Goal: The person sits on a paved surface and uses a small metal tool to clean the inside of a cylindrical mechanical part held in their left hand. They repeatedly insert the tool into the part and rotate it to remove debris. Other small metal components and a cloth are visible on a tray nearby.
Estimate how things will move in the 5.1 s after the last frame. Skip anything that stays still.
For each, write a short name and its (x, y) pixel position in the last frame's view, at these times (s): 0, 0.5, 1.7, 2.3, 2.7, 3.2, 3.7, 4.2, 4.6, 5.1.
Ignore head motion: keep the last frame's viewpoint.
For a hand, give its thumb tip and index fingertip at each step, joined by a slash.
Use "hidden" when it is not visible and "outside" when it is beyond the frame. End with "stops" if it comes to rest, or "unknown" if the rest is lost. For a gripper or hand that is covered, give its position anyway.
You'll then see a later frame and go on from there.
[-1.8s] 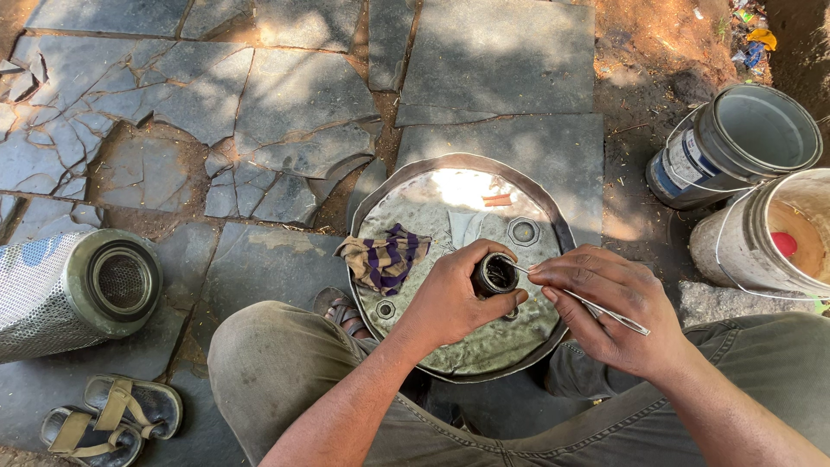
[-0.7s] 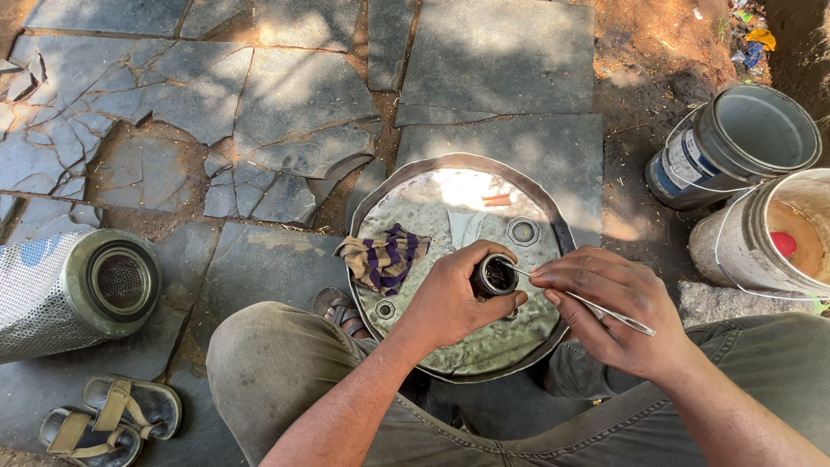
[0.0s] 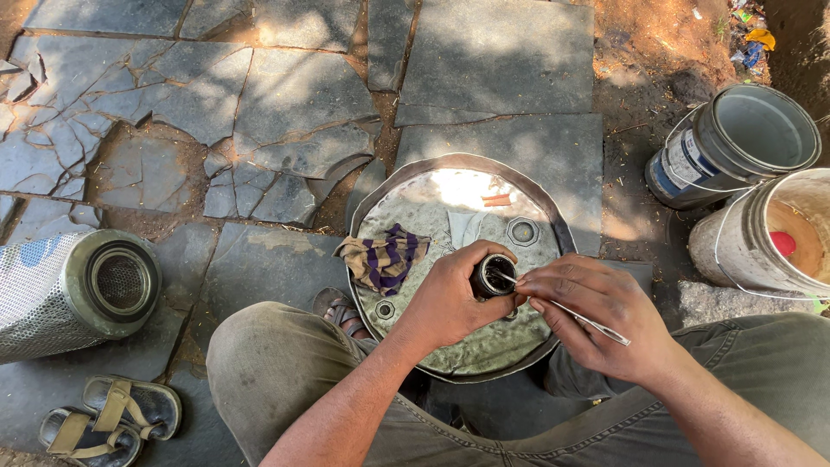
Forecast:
dark cylindrical metal bearing cup: (494, 276) (497, 280) (489, 258) (488, 266) (489, 267) (490, 267) (486, 265) (487, 267) stops
thin metal tweezers: (565, 309) (567, 296) (572, 286) (569, 291) (573, 287) (571, 287) (561, 298) (562, 297) (566, 297) (562, 303)
left hand: (524, 305)/(510, 266) (517, 307)/(512, 266) (508, 278)/(504, 239) (519, 292)/(506, 253) stops
right hand: (541, 307)/(525, 289) (534, 302)/(526, 282) (546, 291)/(540, 271) (547, 293)/(536, 276) (550, 288)/(542, 272) (550, 289)/(541, 274) (538, 298)/(526, 285) stops

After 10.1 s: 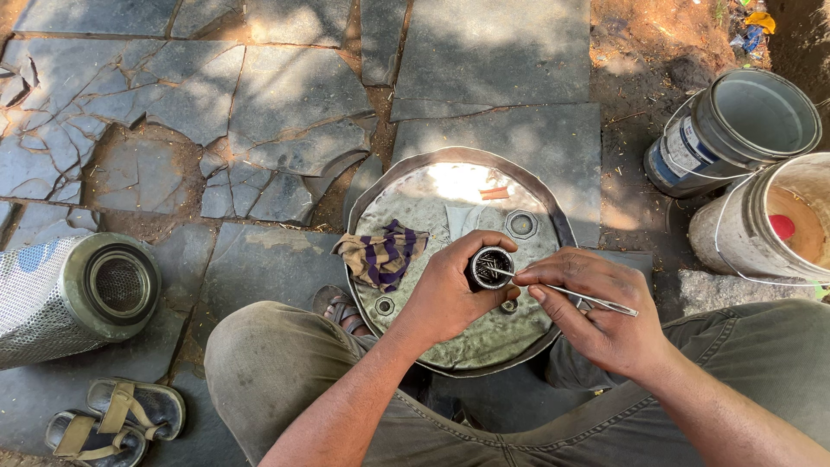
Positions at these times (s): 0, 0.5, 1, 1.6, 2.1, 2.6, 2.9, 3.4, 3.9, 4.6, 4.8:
thin metal tweezers: (562, 291) (559, 294) (558, 293) (562, 276) (563, 269) (561, 268) (560, 267) (559, 264) (559, 261) (566, 255) (568, 253)
right hand: (531, 292)/(523, 279) (529, 296)/(518, 280) (531, 296)/(519, 278) (538, 280)/(520, 271) (546, 273)/(521, 266) (546, 271)/(523, 266) (545, 269)/(522, 267) (547, 266)/(525, 266) (550, 262)/(527, 263) (566, 251)/(541, 253) (575, 248)/(550, 250)

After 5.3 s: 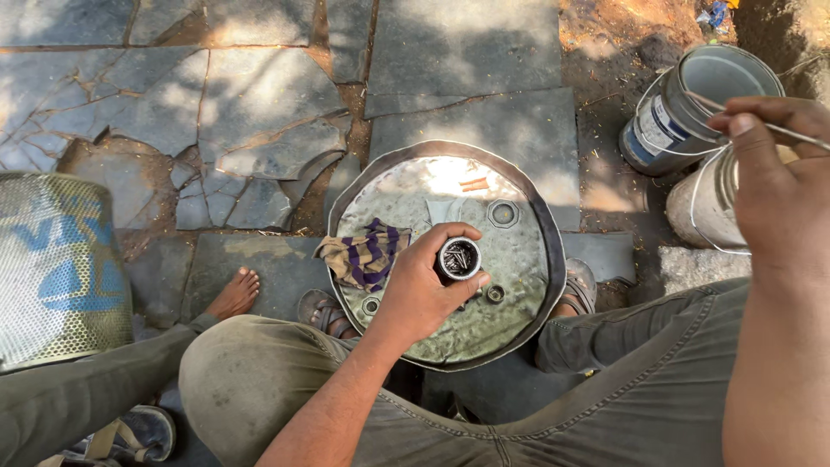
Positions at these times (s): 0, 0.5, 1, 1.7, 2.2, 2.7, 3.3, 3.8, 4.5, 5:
thin metal tweezers: (765, 125) (613, 251) (547, 281) (544, 283) (544, 283) (545, 281) (541, 281) (555, 266) (551, 269) (555, 275)
right hand: (742, 120)/(735, 109) (567, 250)/(552, 233) (524, 284)/(509, 269) (519, 285)/(506, 266) (519, 284)/(505, 265) (518, 284)/(506, 268) (513, 289)/(497, 270) (527, 273)/(511, 257) stops

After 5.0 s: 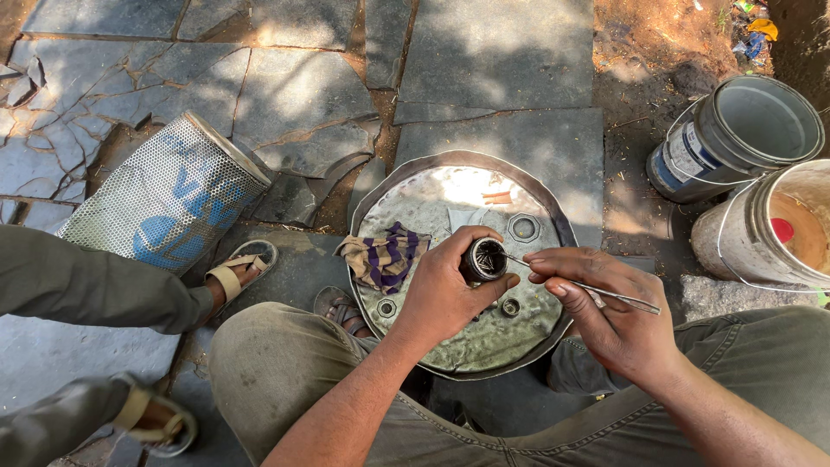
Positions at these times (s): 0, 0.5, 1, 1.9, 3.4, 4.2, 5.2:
dark cylindrical metal bearing cup: (484, 261) (484, 262) (487, 263) (490, 265) (491, 267) (495, 267) (498, 275)

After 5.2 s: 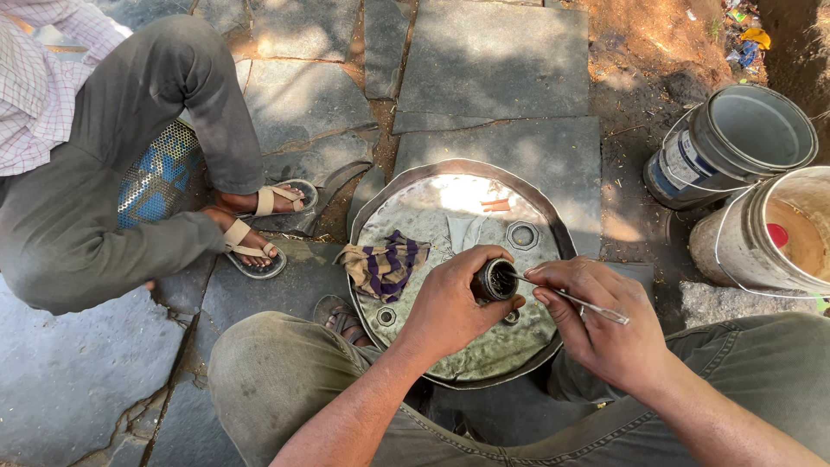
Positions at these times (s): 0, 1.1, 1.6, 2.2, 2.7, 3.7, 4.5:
thin metal tweezers: (567, 297) (565, 306) (566, 298) (573, 301) (568, 308) (564, 318) (577, 291)

